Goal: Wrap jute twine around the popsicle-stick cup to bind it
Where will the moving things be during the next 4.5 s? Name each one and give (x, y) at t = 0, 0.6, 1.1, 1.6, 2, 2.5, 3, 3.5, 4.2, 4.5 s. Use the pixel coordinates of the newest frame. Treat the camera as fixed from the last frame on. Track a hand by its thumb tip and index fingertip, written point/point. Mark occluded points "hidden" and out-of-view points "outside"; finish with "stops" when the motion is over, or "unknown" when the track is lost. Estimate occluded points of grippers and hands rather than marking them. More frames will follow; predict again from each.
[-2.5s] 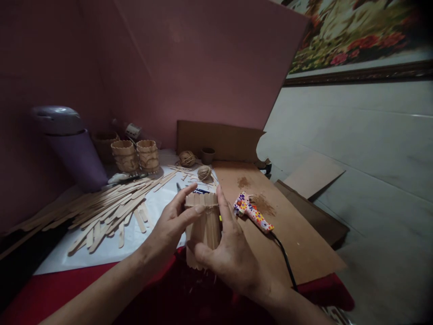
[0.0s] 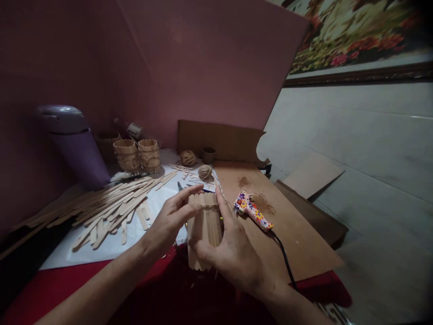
popsicle-stick cup with twine band: (204, 230) (204, 232) (205, 231) (204, 231) (204, 234) (205, 234) (205, 231) (203, 231) (201, 230) (200, 210)
left hand: (201, 202)/(203, 187) (203, 204)/(205, 192) (203, 207)/(206, 190) (206, 205)/(206, 190) (205, 208)/(210, 191) (209, 204)/(210, 192) (203, 195)/(209, 189) (183, 183)/(187, 188) (193, 190)/(196, 179) (171, 175)/(177, 184)
right hand: (197, 242)/(218, 184) (198, 245)/(216, 187) (197, 242)/(218, 187) (199, 243)/(217, 186) (197, 246)/(215, 188) (196, 247)/(217, 188) (194, 244)/(217, 186) (191, 241)/(217, 189) (188, 242)/(216, 184) (196, 217)/(213, 173)

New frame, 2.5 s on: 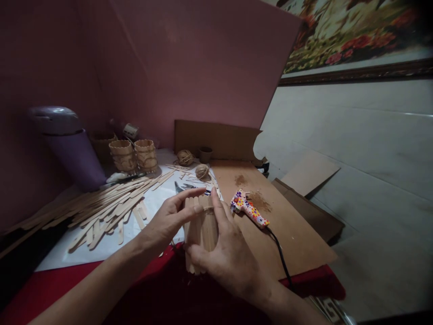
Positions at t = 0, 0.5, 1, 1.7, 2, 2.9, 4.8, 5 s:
popsicle-stick cup with twine band: (201, 232) (201, 230) (199, 229) (197, 229) (195, 209) (201, 192) (160, 189) (160, 189)
left hand: (204, 203)/(206, 191) (198, 194)/(205, 188) (178, 182)/(182, 187) (187, 189)/(191, 178) (166, 174)/(173, 183) (186, 190)/(188, 175) (170, 185)/(155, 173) (140, 160)/(141, 159)
right hand: (192, 245)/(212, 187) (190, 242)/(212, 185) (187, 240)/(213, 188) (184, 241)/(212, 183) (191, 216)/(208, 172) (208, 188)/(195, 174) (203, 183)/(209, 175) (205, 182)/(208, 176)

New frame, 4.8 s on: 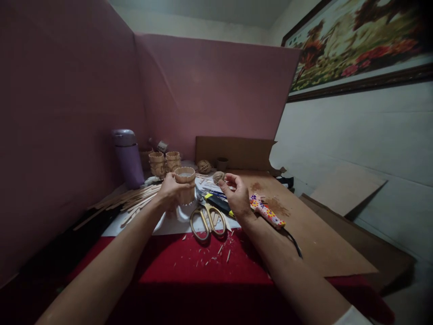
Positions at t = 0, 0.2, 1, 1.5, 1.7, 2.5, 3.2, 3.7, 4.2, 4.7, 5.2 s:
popsicle-stick cup with twine band: (185, 186) (185, 186) (185, 188) (183, 181) (194, 186) (201, 191) (208, 193) (207, 191) stops
left hand: (193, 181)/(181, 173) (173, 161)/(172, 163) (185, 196)/(189, 170) (188, 187)/(187, 171) (196, 180)/(200, 177) (199, 178)/(206, 179) (203, 179)/(215, 182) (203, 182)/(214, 183) (201, 181)/(216, 182) (205, 183)/(207, 184) (208, 182)/(207, 180)
right hand: (219, 179)/(225, 175) (220, 179)/(224, 177) (218, 184)/(218, 185) (216, 186)/(215, 188) (223, 181)/(217, 184) (228, 184)/(220, 184) (227, 185)/(219, 181) (231, 182)/(223, 182) (225, 182)/(220, 182) (221, 194)/(210, 189) (221, 193)/(211, 184)

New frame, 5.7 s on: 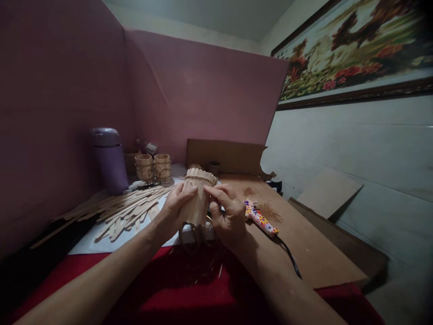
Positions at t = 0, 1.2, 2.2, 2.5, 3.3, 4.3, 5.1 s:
right hand: (214, 200)/(202, 188) (215, 202)/(201, 200) (211, 197)/(207, 200) (214, 194)/(211, 196) (214, 195)/(212, 198) (214, 193)/(211, 193) (212, 195)/(206, 190)

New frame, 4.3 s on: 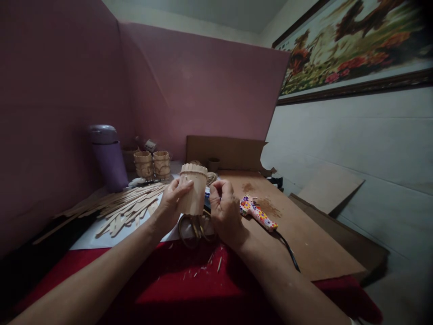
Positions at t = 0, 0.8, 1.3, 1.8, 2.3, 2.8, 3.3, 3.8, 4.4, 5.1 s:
popsicle-stick cup with twine band: (192, 190) (198, 195) (198, 198) (197, 196) (195, 195) (195, 193) (196, 194) (197, 194) stops
left hand: (194, 182)/(193, 181) (203, 190)/(201, 185) (205, 191)/(201, 185) (202, 189)/(199, 184) (205, 191)/(196, 181) (199, 186)/(196, 183) (200, 186)/(198, 182) (204, 190)/(195, 179) (202, 188)/(199, 183) (207, 193)/(197, 183)

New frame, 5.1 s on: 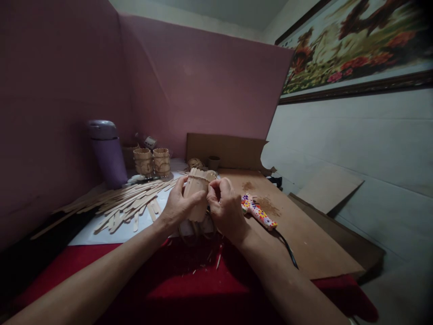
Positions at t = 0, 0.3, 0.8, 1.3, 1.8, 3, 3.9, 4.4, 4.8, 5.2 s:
popsicle-stick cup with twine band: (198, 194) (198, 196) (196, 190) (204, 191) (209, 190) (207, 191) (203, 196) stops
left hand: (207, 191)/(197, 181) (207, 190)/(199, 182) (197, 182)/(197, 182) (198, 183)/(197, 178) (197, 185)/(197, 188) (193, 186)/(195, 187) (187, 187)/(193, 189) (186, 181)/(187, 184) (190, 183)/(195, 186) (188, 185)/(192, 189)
right hand: (212, 188)/(209, 189) (212, 188)/(209, 188) (219, 182)/(215, 184) (196, 190)/(205, 178) (200, 195)/(223, 171) (196, 192)/(211, 177) (193, 198)/(204, 182) (194, 195)/(202, 182) (195, 197)/(203, 181) (190, 200)/(202, 182)

